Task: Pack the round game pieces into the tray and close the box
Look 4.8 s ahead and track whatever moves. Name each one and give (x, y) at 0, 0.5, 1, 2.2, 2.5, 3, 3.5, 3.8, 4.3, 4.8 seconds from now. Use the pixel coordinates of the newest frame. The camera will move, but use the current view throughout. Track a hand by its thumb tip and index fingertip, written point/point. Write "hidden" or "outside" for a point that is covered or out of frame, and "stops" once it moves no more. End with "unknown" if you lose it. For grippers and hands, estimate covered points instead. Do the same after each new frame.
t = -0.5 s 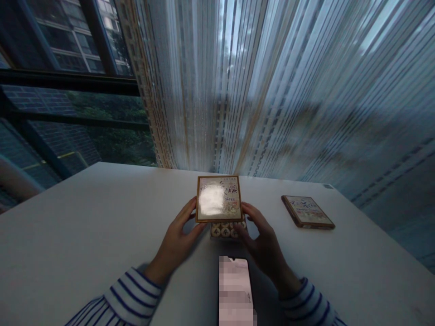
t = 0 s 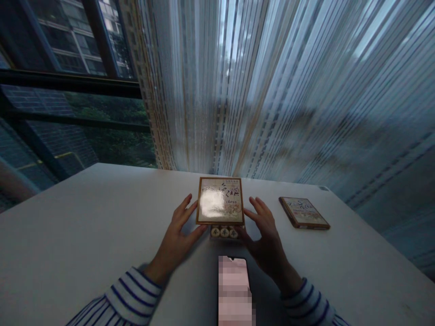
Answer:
Chinese chess box lid: (220, 200) (226, 209) (227, 212) (228, 218) stops
left hand: (204, 225)/(199, 201) (209, 230)/(207, 206) (213, 232)/(210, 210) (215, 234)/(213, 215) (215, 235)/(213, 216) (215, 236)/(214, 217) (214, 238)/(212, 217) (215, 238)/(216, 218) stops
right hand: (239, 228)/(241, 211) (245, 233)/(246, 216) (244, 235)/(246, 221) (246, 239)/(247, 226) (246, 239)/(247, 227) (246, 240)/(247, 227) (246, 240)/(247, 229) (247, 240)/(246, 230) (248, 241)/(244, 228) (247, 242)/(242, 234)

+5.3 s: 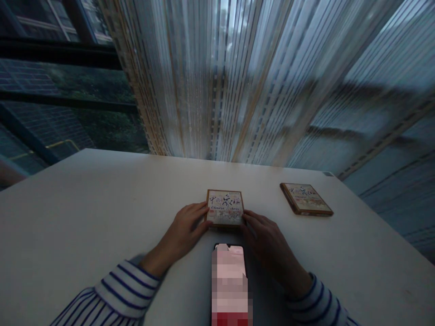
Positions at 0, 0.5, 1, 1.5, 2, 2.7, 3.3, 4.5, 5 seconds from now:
Chinese chess box lid: (225, 207) (224, 208) (224, 208) (218, 207) (216, 208) (224, 208) stops
left hand: (210, 221)/(213, 208) (211, 222)/(214, 206) (214, 222)/(212, 199) (211, 209)/(212, 192) (211, 215)/(213, 193) (212, 216)/(213, 195) (214, 221)/(213, 195) (207, 208)/(205, 198) (208, 208)/(212, 207)
right hand: (244, 224)/(237, 217) (243, 225)/(239, 216) (240, 222)/(237, 210) (229, 207)/(222, 195) (221, 205)/(212, 194) (235, 208)/(232, 195) (237, 223)/(235, 199) (238, 219)/(235, 202) (244, 213)/(238, 208)

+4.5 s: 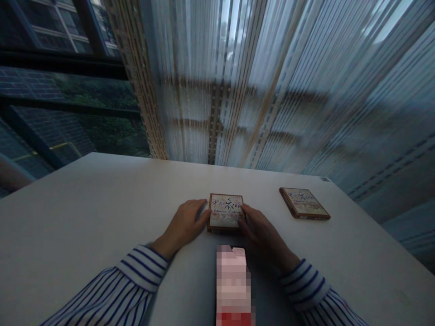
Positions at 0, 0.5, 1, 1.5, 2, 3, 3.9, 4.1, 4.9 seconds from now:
Chinese chess box lid: (226, 212) (227, 212) (228, 211) (227, 211) (228, 211) (227, 211) (230, 209) (230, 209) (236, 211)
left hand: (210, 211)/(208, 201) (211, 212)/(215, 211) (214, 210)/(219, 205) (213, 205)/(217, 203) (213, 205)/(212, 200) (215, 206)/(210, 197) (214, 206)/(215, 200) (214, 208)/(216, 202) (219, 209)/(219, 205)
right hand: (240, 222)/(237, 206) (245, 216)/(240, 211) (245, 217)/(241, 214) (245, 217)/(241, 213) (245, 217)/(241, 214) (246, 215)/(241, 210) (247, 208)/(244, 206) (247, 208)/(243, 205) (254, 209)/(248, 206)

